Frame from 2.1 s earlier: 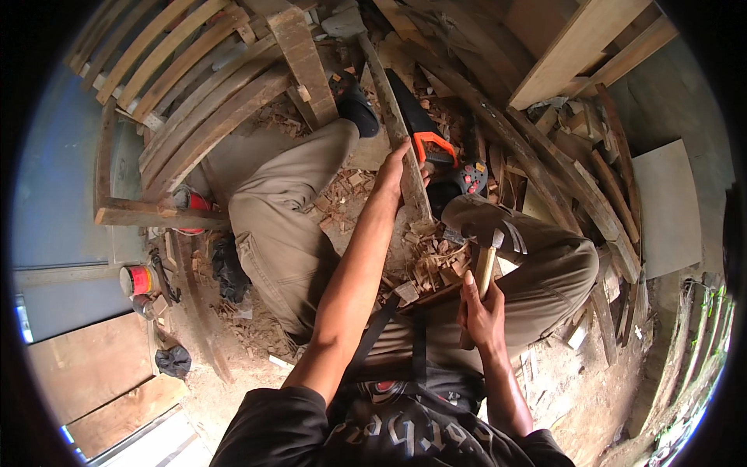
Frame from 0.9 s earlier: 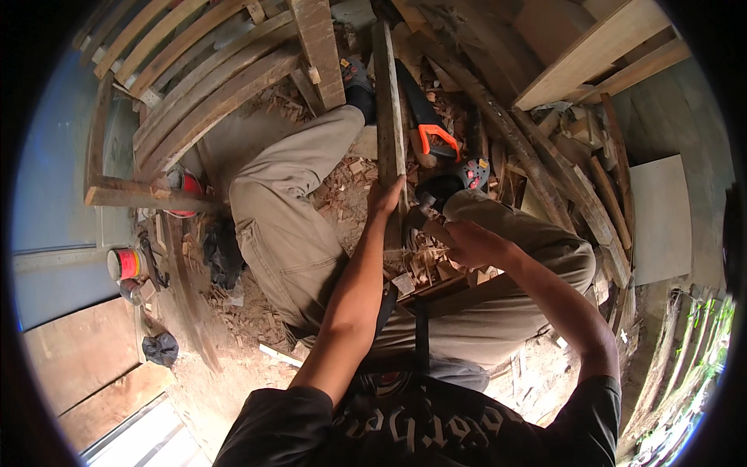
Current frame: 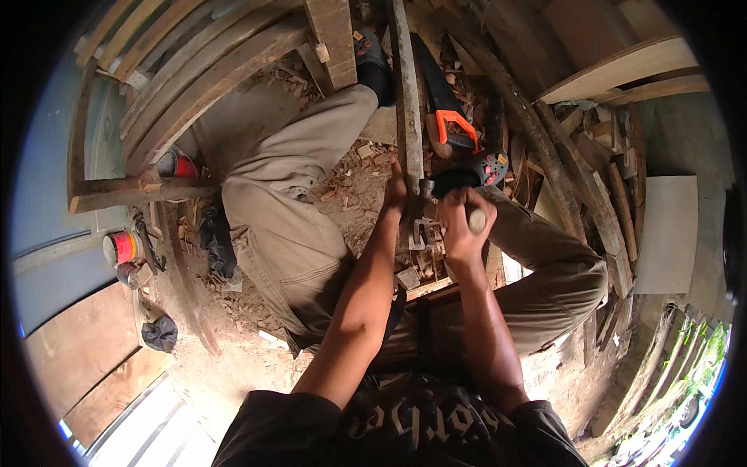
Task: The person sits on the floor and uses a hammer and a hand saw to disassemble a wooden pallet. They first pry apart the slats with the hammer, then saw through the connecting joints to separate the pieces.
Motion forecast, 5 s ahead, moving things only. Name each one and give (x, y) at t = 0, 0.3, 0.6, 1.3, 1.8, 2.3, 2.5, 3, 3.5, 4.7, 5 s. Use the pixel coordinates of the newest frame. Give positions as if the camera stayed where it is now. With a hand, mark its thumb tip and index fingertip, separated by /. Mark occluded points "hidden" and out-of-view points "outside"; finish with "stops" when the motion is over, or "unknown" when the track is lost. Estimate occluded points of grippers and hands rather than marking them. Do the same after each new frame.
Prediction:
weathered wooden plank: (409, 117) (407, 120) (407, 108) (400, 116) (413, 124) (426, 123) (421, 123) (426, 127) (427, 128) (402, 125) (404, 128)
claw hammer with wooden handle: (449, 214) (446, 210) (461, 176) (448, 139) (492, 161) (495, 178) (501, 185) (493, 190) (489, 191) (405, 260) (405, 260)
left hand: (402, 159)/(410, 170) (398, 158)/(408, 170) (395, 137)/(412, 149) (388, 153)/(410, 164) (384, 170)/(412, 181) (411, 153)/(438, 168) (405, 154)/(431, 171) (413, 160)/(433, 172) (414, 162)/(434, 174) (383, 153)/(407, 178) (388, 154)/(413, 176)
right hand: (449, 202)/(452, 218) (448, 181)/(447, 198) (481, 129)/(480, 147) (455, 76)/(455, 90) (512, 113)/(513, 130) (525, 140)/(516, 159) (528, 148)/(515, 171) (525, 157)/(509, 176) (529, 158)/(512, 180) (423, 177)/(417, 186) (420, 175)/(415, 176)

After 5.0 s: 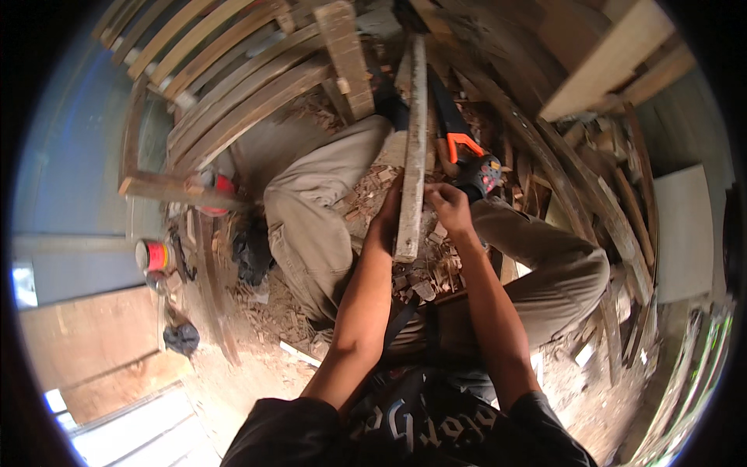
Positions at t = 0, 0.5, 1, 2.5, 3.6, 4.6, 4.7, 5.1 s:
weathered wooden plank: (416, 146) (413, 98) (418, 150) (394, 147) (388, 147) (416, 146) stops
claw hammer with wooden handle: (418, 271) hidden hidden (476, 218) (430, 228) (465, 236) (475, 240) (461, 238)
left hand: (403, 168)/(426, 189) (416, 169)/(442, 180) (414, 165)/(429, 180) (379, 153)/(389, 159) (391, 163)/(398, 175) (421, 180)/(429, 191) (426, 183)/(433, 195) (421, 185)/(430, 198)
right hand: (432, 189)/(429, 190) (360, 160)/(354, 154) (470, 198)/(474, 199) (458, 207)/(459, 214) (420, 219)/(427, 238) (455, 211)/(457, 228) (466, 219)/(466, 234) (448, 222)/(451, 233)

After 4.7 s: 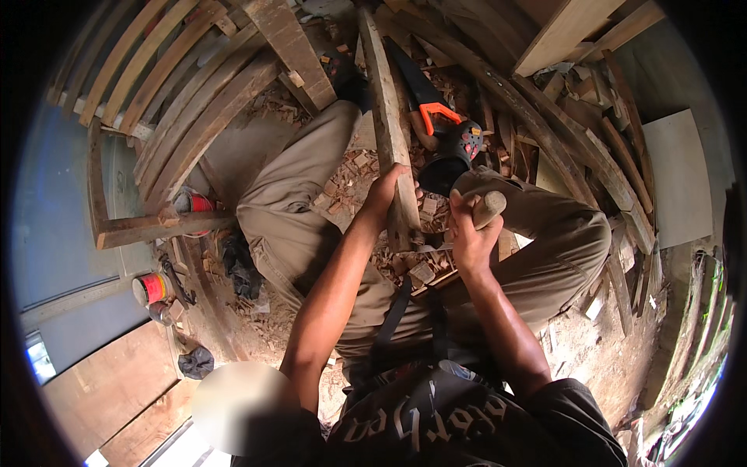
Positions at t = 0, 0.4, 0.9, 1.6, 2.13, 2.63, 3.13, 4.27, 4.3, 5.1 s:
weathered wooden plank: (390, 126) (386, 127) (381, 118) (386, 125) (380, 136) (384, 131) (376, 134) (395, 133) stops
claw hammer with wooden handle: (465, 225) (450, 225) (410, 188) (448, 230) (413, 230) (405, 234) (371, 212) (374, 209) (377, 205) (455, 186)
left hand: (403, 166)/(412, 176) (397, 169)/(410, 179) (383, 157)/(394, 165) (383, 153)/(406, 171) (361, 143)/(412, 142) (367, 145)/(421, 139) (367, 149)/(407, 142) (387, 154)/(414, 157) (387, 154)/(414, 158) (387, 174)/(403, 185)
right hand: (452, 202)/(454, 218) (432, 210)/(438, 220) (389, 174)/(398, 176) (432, 212)/(446, 220) (390, 235)/(409, 232) (451, 296)/(449, 254) (403, 218)/(425, 218) (421, 140)/(420, 173) (423, 136)/(423, 168) (464, 151)/(465, 170)

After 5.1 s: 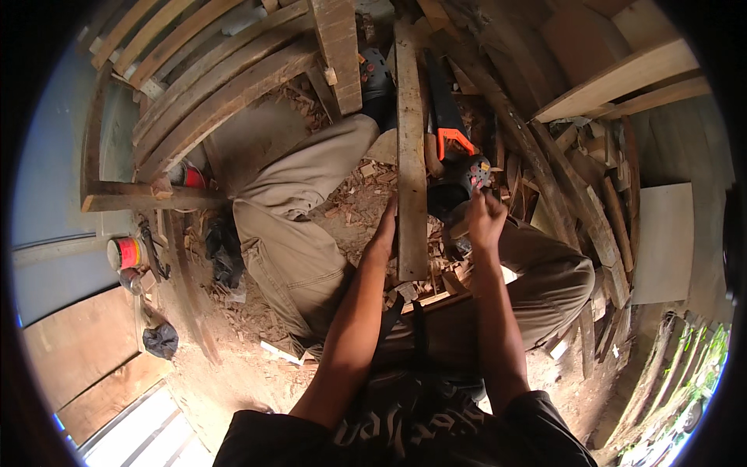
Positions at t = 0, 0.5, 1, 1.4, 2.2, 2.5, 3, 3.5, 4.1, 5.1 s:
weathered wooden plank: (411, 152) (385, 147) (386, 160) (421, 112) (558, 48) (574, 48) (590, 121) (482, 26) (455, 14) (296, 4)
claw hammer with wooden handle: (466, 224) (412, 270) (412, 270) (412, 270) (412, 270) (412, 270) (412, 270) hidden hidden hidden
left hand: (391, 191)/(402, 203) (366, 175)/(393, 192) (377, 216)/(363, 226) (389, 233)/(362, 223) (145, 186)/(84, 181) (122, 204)/(111, 195) (177, 162)/(186, 156) (160, 127)/(165, 125) (156, 103)/(146, 110) (173, 45)/(179, 51)
right hand: (473, 186)/(470, 205) (413, 221)/(421, 228) (426, 183)/(423, 200) (447, 120)/(434, 129) (618, 58)/(579, 35) (638, 86)/(615, 62) (616, 129)/(602, 118) (506, 21)/(501, 21) (473, 16)/(457, 20) (359, 1)/(341, 14)

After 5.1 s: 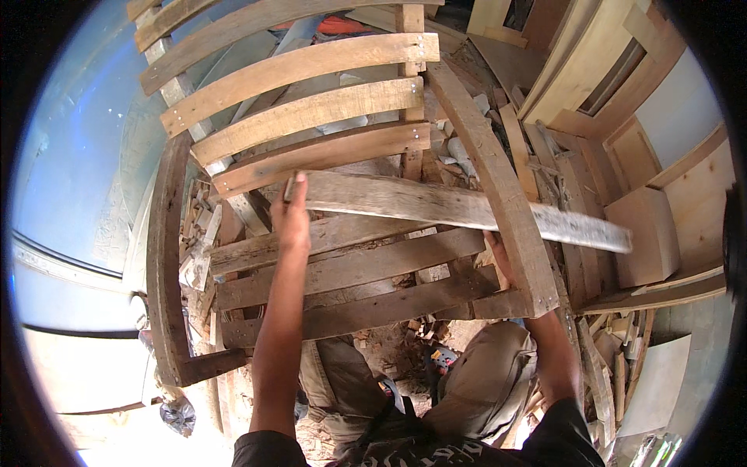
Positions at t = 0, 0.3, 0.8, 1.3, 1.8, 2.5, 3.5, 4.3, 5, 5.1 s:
weathered wooden plank: (461, 209) (377, 185) (384, 182) (374, 189) (355, 186) (373, 188) (368, 187) (352, 190) stops
left hand: (297, 175)/(295, 174) (231, 203)/(220, 204) (238, 223)/(226, 223) (235, 217)/(229, 217) (216, 222)/(208, 223) (211, 230)/(210, 240) (209, 221)/(212, 221) (207, 224)/(210, 225) (208, 226)/(214, 230) (209, 227)/(213, 231)
right hand: (513, 227)/(486, 222) (469, 184)/(467, 184) (487, 188)/(491, 163) (478, 182)/(476, 157) (460, 175)/(451, 153) (460, 178)/(454, 157) stops

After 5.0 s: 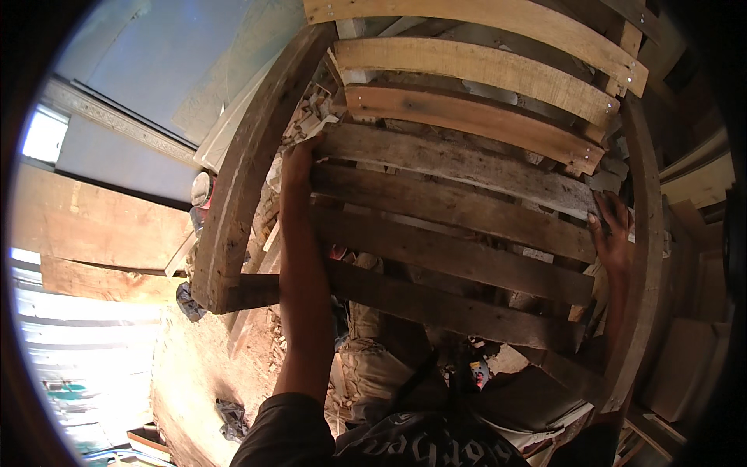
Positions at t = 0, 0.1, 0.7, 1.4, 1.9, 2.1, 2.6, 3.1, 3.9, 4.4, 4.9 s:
weathered wooden plank: (496, 172) (497, 173) (527, 179) (530, 179) (527, 178) (527, 180) (552, 188) (551, 182) (544, 183) (530, 181) (528, 180)
hand saw with orange handle: (586, 332) (586, 332) (586, 332) (586, 332) (586, 332) (586, 332) (586, 332) (549, 383) (630, 355) (591, 371) (601, 308)
left hand: (320, 134)/(323, 140) (320, 135)/(322, 140) (313, 130)/(313, 134) (367, 127)/(355, 112) (553, 207)/(558, 172) (554, 210)/(558, 172) (550, 207)/(559, 172) (555, 214)/(565, 177) (583, 214)/(583, 180) (586, 212)/(593, 189) (588, 215)/(591, 191)
right hand: (594, 216)/(597, 195) (595, 217)/(597, 195) (596, 215)/(601, 192) (585, 214)/(595, 190) (596, 226)/(604, 202) (621, 261)/(633, 245) (561, 379)/(569, 376) (527, 384)/(535, 385) (594, 405)/(599, 398) (597, 364)/(609, 355) (600, 378)/(610, 350)

